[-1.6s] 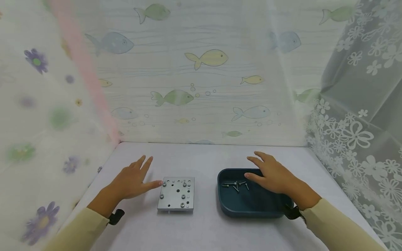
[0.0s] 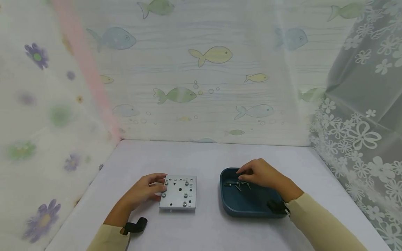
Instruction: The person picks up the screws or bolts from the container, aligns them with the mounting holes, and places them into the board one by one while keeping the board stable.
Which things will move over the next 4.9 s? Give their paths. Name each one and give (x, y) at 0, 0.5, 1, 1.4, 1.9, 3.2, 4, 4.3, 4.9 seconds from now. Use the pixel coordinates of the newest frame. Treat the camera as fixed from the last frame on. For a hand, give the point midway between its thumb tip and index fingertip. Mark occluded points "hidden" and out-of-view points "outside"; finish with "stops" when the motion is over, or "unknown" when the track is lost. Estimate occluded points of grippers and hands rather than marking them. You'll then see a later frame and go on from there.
long silver screw: (234, 183) (234, 183) (234, 183) (232, 183) (232, 183) (228, 171) (207, 169) (197, 172) (186, 179)
left hand: (166, 181) (167, 181) (166, 182) (165, 188) stops
right hand: (236, 176) (235, 180) (235, 184) (235, 184) (235, 184) (230, 170) (209, 167) (198, 169) (187, 176)

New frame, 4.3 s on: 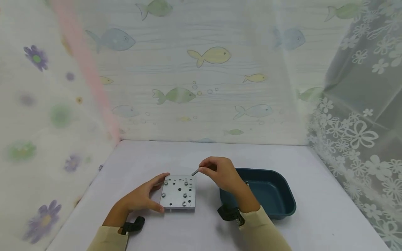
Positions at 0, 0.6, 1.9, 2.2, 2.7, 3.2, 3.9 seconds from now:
long silver screw: (196, 172) (185, 179) (180, 187) stops
right hand: (198, 169) (187, 176) (177, 187) (177, 188) (176, 189) (177, 186) (197, 178)

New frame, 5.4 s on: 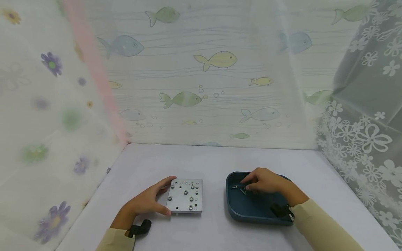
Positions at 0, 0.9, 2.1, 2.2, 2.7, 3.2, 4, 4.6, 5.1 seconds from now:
silver socket-head screw: (245, 188) (247, 188) (250, 185) (249, 183) (239, 180) (227, 178) (210, 187) (199, 195) (196, 200)
right hand: (241, 185) (247, 189) (247, 188) (247, 187) (238, 181) (226, 179) (207, 186) (197, 194) (194, 199)

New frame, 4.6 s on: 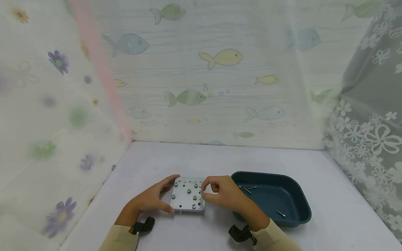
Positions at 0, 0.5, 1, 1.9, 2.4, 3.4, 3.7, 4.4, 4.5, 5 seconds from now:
silver socket-head screw: (202, 194) (199, 199) (198, 200) (199, 202) stops
right hand: (200, 193) (197, 198) (196, 200) (200, 200) (200, 200) (222, 185) (229, 183) (237, 182) (237, 183) (238, 187)

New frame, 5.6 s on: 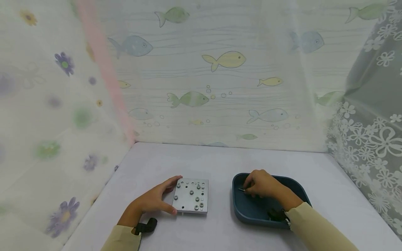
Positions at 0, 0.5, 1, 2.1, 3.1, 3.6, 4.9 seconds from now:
small silver screw: (242, 190) (243, 190) (241, 187) (235, 172) (214, 174) (200, 182) (183, 204)
right hand: (242, 191) (243, 191) (243, 188) (236, 173) (216, 174) (202, 181) (182, 203)

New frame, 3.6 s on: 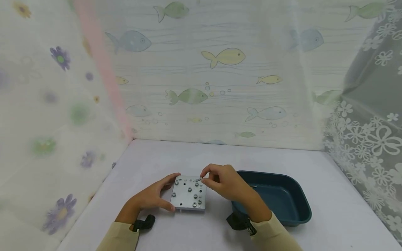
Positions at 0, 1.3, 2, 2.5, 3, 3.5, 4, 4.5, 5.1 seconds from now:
small silver screw: (199, 180) (182, 202) stops
right hand: (200, 179) (181, 201) (179, 202) (178, 203) (179, 204) (178, 205) (178, 203) (187, 199) (213, 190)

